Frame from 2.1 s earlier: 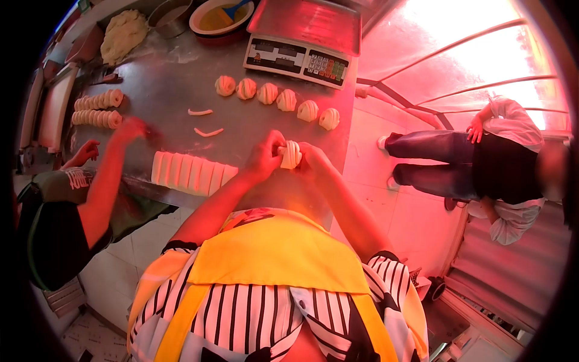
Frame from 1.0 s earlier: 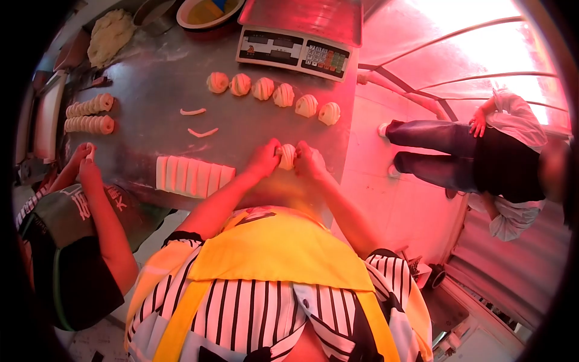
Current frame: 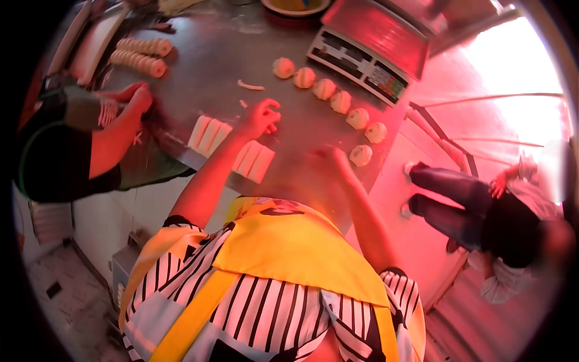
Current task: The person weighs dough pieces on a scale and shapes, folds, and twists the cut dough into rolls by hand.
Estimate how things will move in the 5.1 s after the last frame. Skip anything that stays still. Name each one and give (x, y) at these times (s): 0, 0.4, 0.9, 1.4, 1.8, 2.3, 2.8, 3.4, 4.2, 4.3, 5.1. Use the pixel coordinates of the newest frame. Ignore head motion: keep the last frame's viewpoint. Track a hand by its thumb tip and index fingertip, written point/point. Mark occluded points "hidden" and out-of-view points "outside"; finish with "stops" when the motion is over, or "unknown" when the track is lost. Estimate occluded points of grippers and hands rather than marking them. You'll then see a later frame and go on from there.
dough piece shaped into a roll: (261, 165) (261, 168) (311, 162) (315, 155) (319, 154) (325, 165) (316, 157) (314, 166) (331, 149) (346, 140) (344, 138)
left hand: (281, 116)/(281, 110) (261, 141)/(267, 151) (289, 144)/(304, 159) (306, 144)/(311, 153) (314, 145)/(315, 143) (318, 167)/(325, 161) (310, 159)/(313, 152) (307, 161)/(310, 153) (322, 146)/(325, 143) (334, 138)/(338, 132) (255, 136)/(258, 135)
right hand: (311, 159)/(318, 153) (266, 168)/(271, 157) (321, 166)/(323, 156) (324, 164)/(331, 150) (324, 173)/(326, 151) (332, 148)/(326, 152) (327, 156)/(320, 162) (321, 169)/(323, 165) (345, 165)/(343, 163) (357, 175)/(354, 173) (255, 160)/(263, 147)

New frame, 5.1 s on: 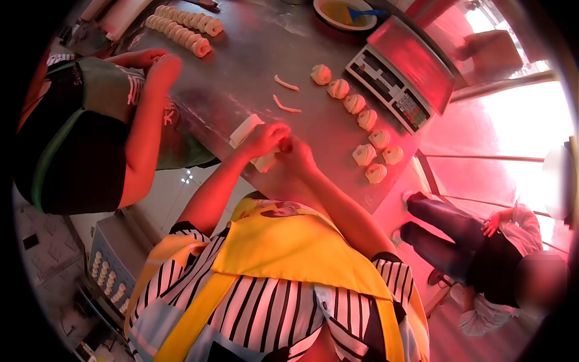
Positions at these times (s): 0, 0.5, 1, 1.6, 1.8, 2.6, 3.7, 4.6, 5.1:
dough piece shaped into a roll: (265, 161) (267, 157) (326, 173) (334, 165) (337, 162) (344, 164) (327, 171) (329, 168) (351, 136)
left hand: (284, 131)/(286, 132) (271, 129)/(278, 124) (315, 176)/(323, 160) (332, 158)/(331, 158) (334, 156)/(331, 157) (331, 168)/(333, 163) (320, 170)/(323, 163) (321, 161)/(319, 157) (306, 119)/(309, 111)
right hand: (277, 156)/(287, 145) (272, 151)/(285, 137) (330, 181)/(334, 167) (341, 170)/(338, 167) (341, 169)/(347, 160) (348, 166)/(349, 160) (333, 177)/(334, 173) (335, 171)/(339, 169) (318, 159)/(322, 158)

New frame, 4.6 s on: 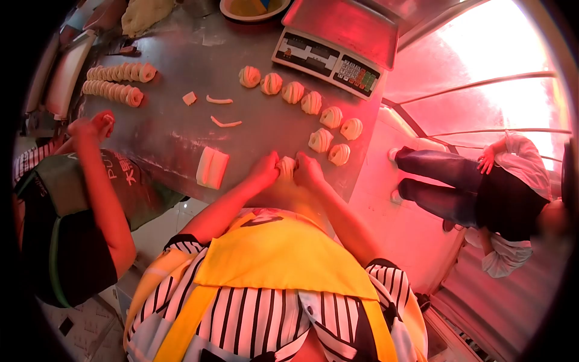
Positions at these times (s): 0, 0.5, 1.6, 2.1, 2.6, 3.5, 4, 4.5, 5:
dough piece shaped into a roll: (287, 167) (296, 128) stops
dough piece shaped into a roll: (219, 170) hidden (287, 164) (281, 185) (280, 156) (283, 157) (284, 164) (292, 166) (281, 164)
left hand: (279, 162)/(276, 158) (245, 131)/(246, 121) (259, 152)/(286, 155) (288, 171)/(297, 179) (259, 136)/(279, 136) (274, 151)/(276, 144) (276, 162)/(278, 153) (286, 162)/(286, 148) (276, 162)/(277, 155)
right hand: (295, 167)/(298, 163) (271, 164)/(276, 160) (296, 168)/(302, 166) (291, 163)/(286, 152) (281, 170)/(285, 154) (295, 166)/(295, 153) (295, 171)/(291, 158) (297, 154)/(289, 157) (287, 167)/(287, 167)

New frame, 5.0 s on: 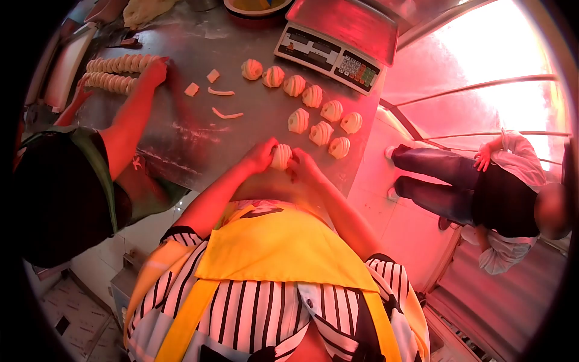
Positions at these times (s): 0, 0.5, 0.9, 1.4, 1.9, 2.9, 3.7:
twisted dough roll: (339, 148) (339, 148) (339, 148) (335, 142) (331, 133) (317, 131) (316, 130)
dough piece shaped into a roll: (320, 133) (320, 133) (320, 133) (320, 133) (320, 129) (305, 126) (305, 126)
dough piece shaped into a roll: (281, 157) (279, 162) (279, 161) (282, 112) (271, 110) stops
twisted dough roll: (252, 70) (252, 70) (252, 70) (252, 70) (252, 70) hidden (237, 113)
twisted dough roll: (273, 77) (273, 77) (273, 77) (273, 77) (273, 77) (273, 77) (255, 105)
twisted dough roll: (294, 86) (294, 86) (294, 86) (294, 86) (294, 86) (294, 86) (246, 94)
left hand: (277, 154)/(278, 148) (272, 164)/(273, 156) (267, 158)/(270, 154) (273, 111)/(281, 96) (269, 102)/(277, 71) (282, 95)/(292, 72) (244, 101)/(252, 84)
right hand: (288, 159)/(287, 159) (290, 167)/(290, 161) (287, 165)/(290, 160) (330, 150)/(342, 127) (316, 144)/(328, 116) (310, 143)/(320, 115) (309, 141)/(319, 114)

